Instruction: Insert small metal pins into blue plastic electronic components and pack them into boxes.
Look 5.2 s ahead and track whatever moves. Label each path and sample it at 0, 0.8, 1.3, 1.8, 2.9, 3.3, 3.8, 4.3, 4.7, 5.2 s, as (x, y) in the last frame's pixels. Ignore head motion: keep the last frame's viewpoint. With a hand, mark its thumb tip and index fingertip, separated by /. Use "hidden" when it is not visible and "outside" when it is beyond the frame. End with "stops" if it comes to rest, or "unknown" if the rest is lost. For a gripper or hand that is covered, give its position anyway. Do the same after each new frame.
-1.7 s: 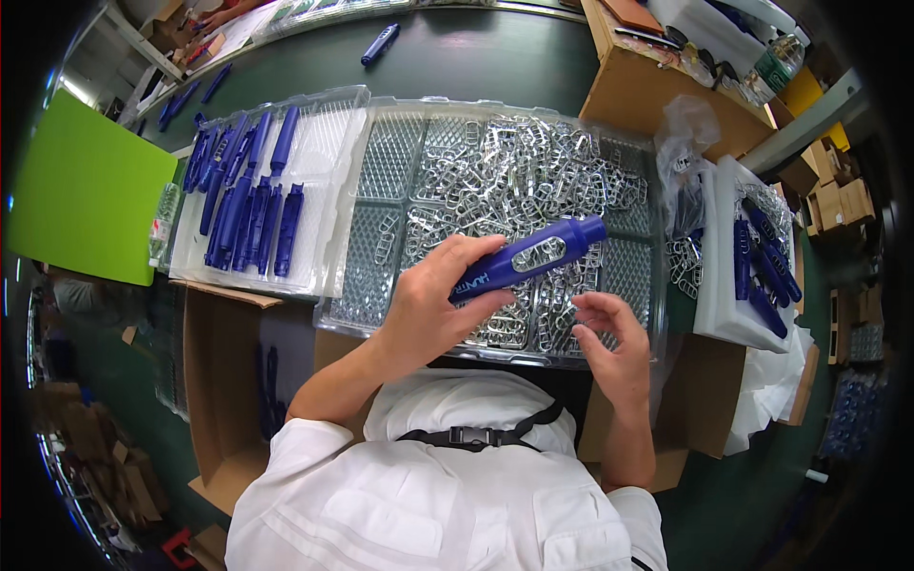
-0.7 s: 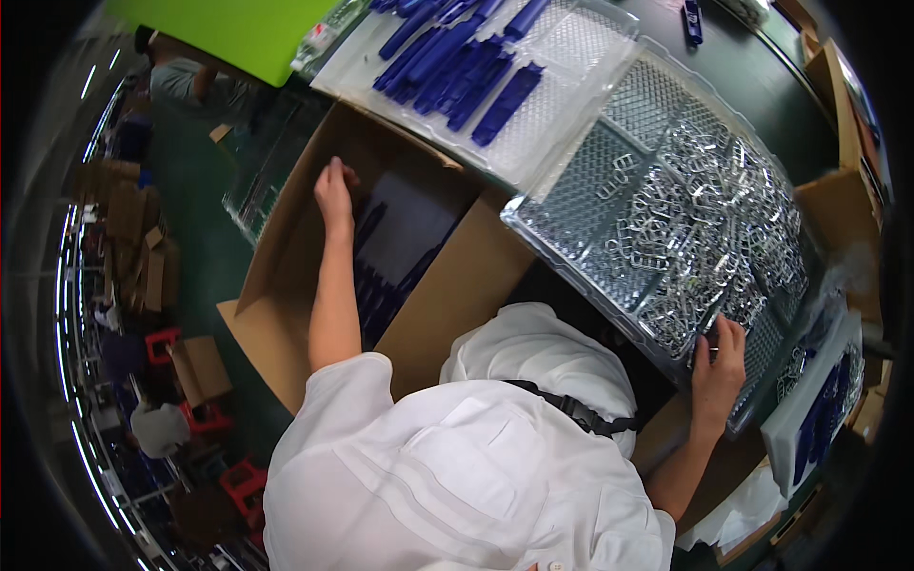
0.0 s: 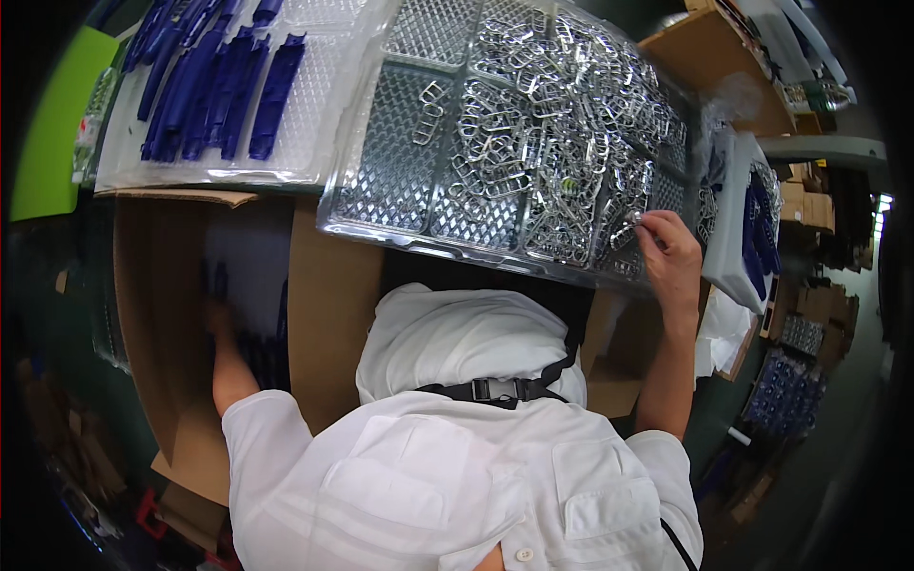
blue plastic housing: (220, 285) (246, 266) (556, 256) (582, 260) (563, 262) (570, 268) (548, 231) outside outside hidden
silver oval metal insert: (628, 224) (593, 182) (600, 253) (580, 267) (557, 270) (558, 254) (559, 232) outside outside hidden
left hand: (222, 292)/(211, 290) (244, 292)/(267, 245) (604, 296)/(617, 275) (604, 308)/(623, 287) (605, 284)/(597, 291) (605, 296)/(614, 269) (591, 271)/(620, 219) outside (110, 243)/(114, 229) (213, 298)/(207, 302)
right hand: (644, 226)/(645, 215) (624, 231)/(625, 203) (688, 282)/(701, 267) (668, 285)/(682, 280) (626, 272)/(660, 251) (644, 278)/(680, 265) (654, 275)/(682, 247) (624, 264)/(637, 242) (607, 253)/(610, 226) (619, 232)/(620, 202)

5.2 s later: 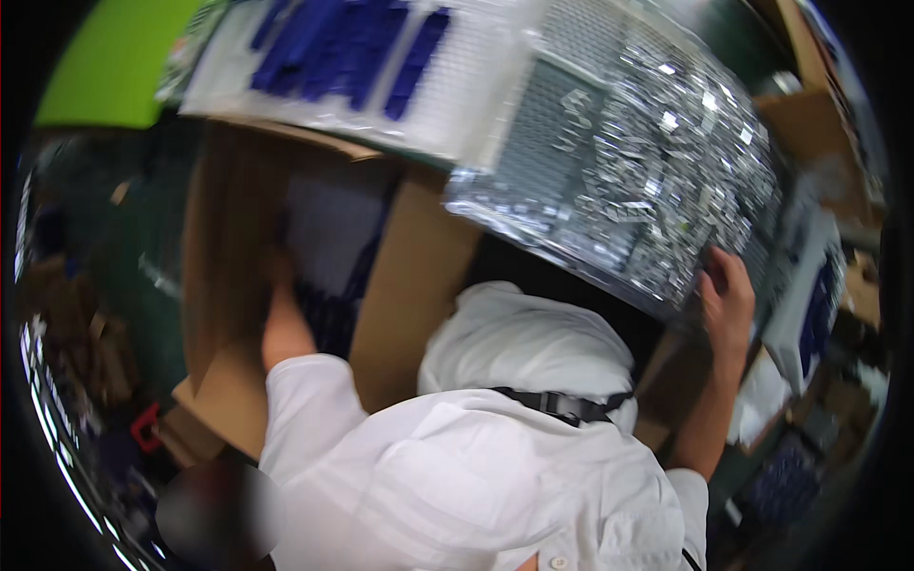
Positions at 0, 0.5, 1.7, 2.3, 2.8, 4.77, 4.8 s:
blue plastic housing: hidden (285, 229) (686, 326) (706, 335) (701, 330) (745, 217) (750, 174)
silver oval metal insert: hidden hidden (745, 346) (709, 344) (705, 330) (755, 224) (762, 178)
left hand: (286, 243)/(278, 245) (282, 242)/(268, 242) (681, 302)/(694, 317) (671, 351)/(693, 327) (688, 342)/(681, 340) (717, 230)/(734, 180) (723, 190)/(733, 141)
right hand: (707, 277)/(715, 248) (702, 301)/(716, 282) (752, 356)/(768, 343) (728, 338)/(739, 334) (718, 329)/(742, 321) (737, 312)/(758, 296) (738, 310)/(756, 295)

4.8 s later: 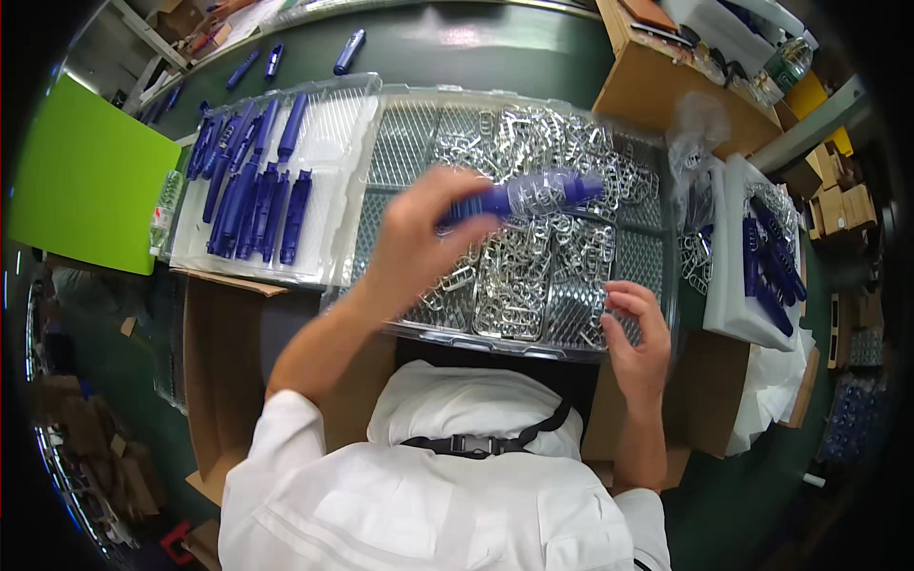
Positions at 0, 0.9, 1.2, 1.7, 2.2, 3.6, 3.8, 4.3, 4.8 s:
blue plastic housing: hidden hidden hidden (321, 409) (316, 357) (548, 335) stops
silver oval metal insert: hidden hidden hidden (585, 268) (603, 268) (549, 342) stops
left hand: (496, 228)/(485, 184) (266, 395)/(260, 392) (327, 402)/(312, 395) (326, 393)/(321, 385) (309, 359)/(313, 359) (530, 380)/(541, 348) (532, 386)/(543, 347) (523, 378)/(534, 343) (526, 352)/(526, 356)
right hand: (609, 317)/(616, 295) (590, 271)/(588, 253) (621, 267)/(623, 252) (585, 277)/(586, 246) (601, 272)/(602, 270) (567, 346)/(571, 335) (558, 343)/(564, 334) (558, 337)/(592, 294) (544, 338)/(567, 321)

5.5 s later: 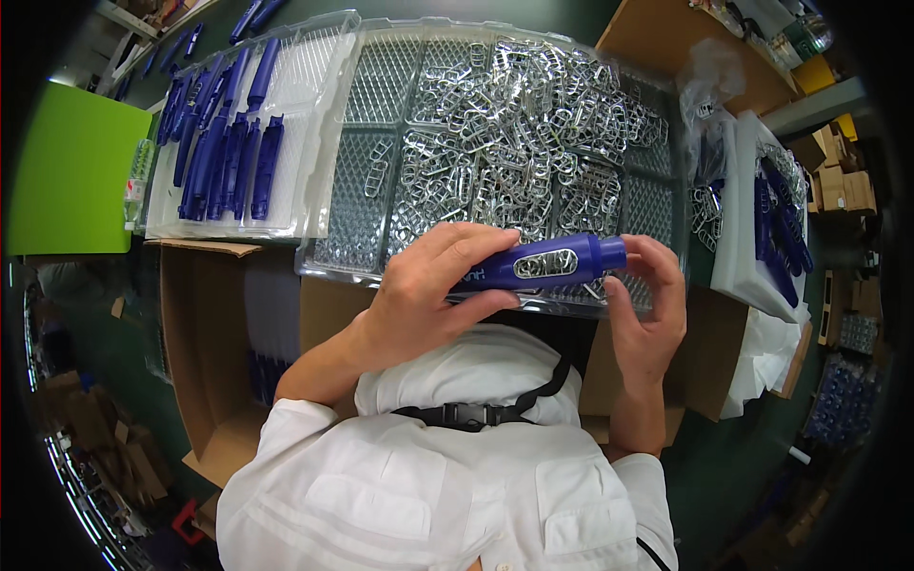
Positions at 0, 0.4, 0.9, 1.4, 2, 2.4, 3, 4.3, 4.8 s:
blue plastic housing: (534, 264) (513, 80) outside stops
blue plastic housing: hidden hidden hidden hidden (308, 287) (259, 318) (501, 316) (542, 311) (536, 298)
silver oval metal insert: (546, 263) (527, 69) (433, 23) outside hidden hidden hidden hidden hidden
silver oval metal insert: hidden hidden hidden hidden (599, 239) (594, 255) (571, 329) (543, 313) (538, 299)
left hand: (508, 299)/(516, 231) (510, 100)/(499, 56) (158, 109)/(162, 89) (308, 316)/(302, 311) (322, 301)/(312, 306) (256, 316)/(262, 304) (475, 309)/(521, 295) (532, 331)/(535, 324) (525, 310)/(522, 310)
right hand: (611, 279)/(638, 238) (623, 277)/(639, 246) (616, 272)/(622, 247) (596, 233)/(589, 209) (605, 242)/(603, 226) (607, 253)/(603, 234) (593, 317)/(599, 301) (560, 297)/(588, 260) (554, 290)/(577, 267)

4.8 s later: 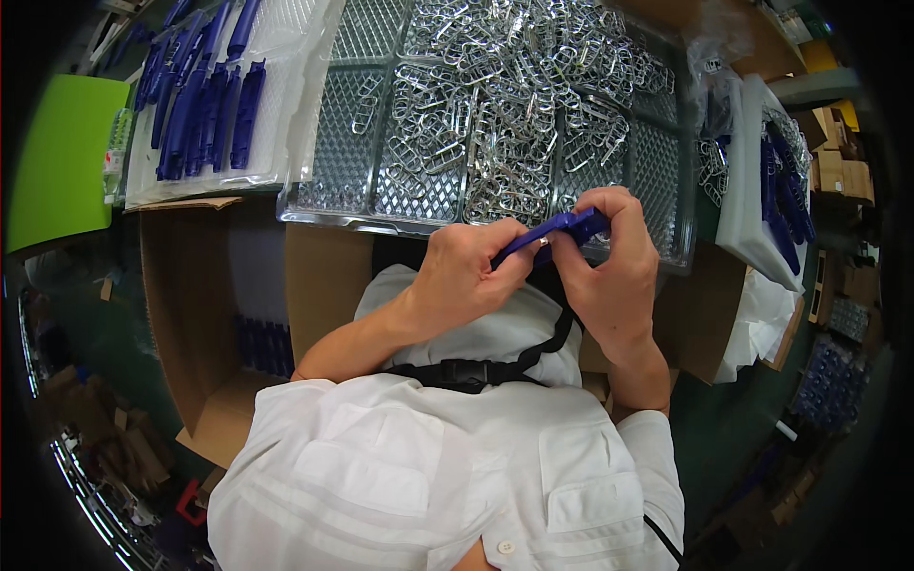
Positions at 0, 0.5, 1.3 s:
blue plastic housing: (546, 238) (546, 199) outside
silver oval metal insert: (544, 243) (559, 206) hidden
left hand: (529, 255)/(525, 255) (498, 234)/(517, 165) outside
right hand: (560, 233)/(588, 207) (611, 225)/(629, 190) (602, 208)/(608, 175)

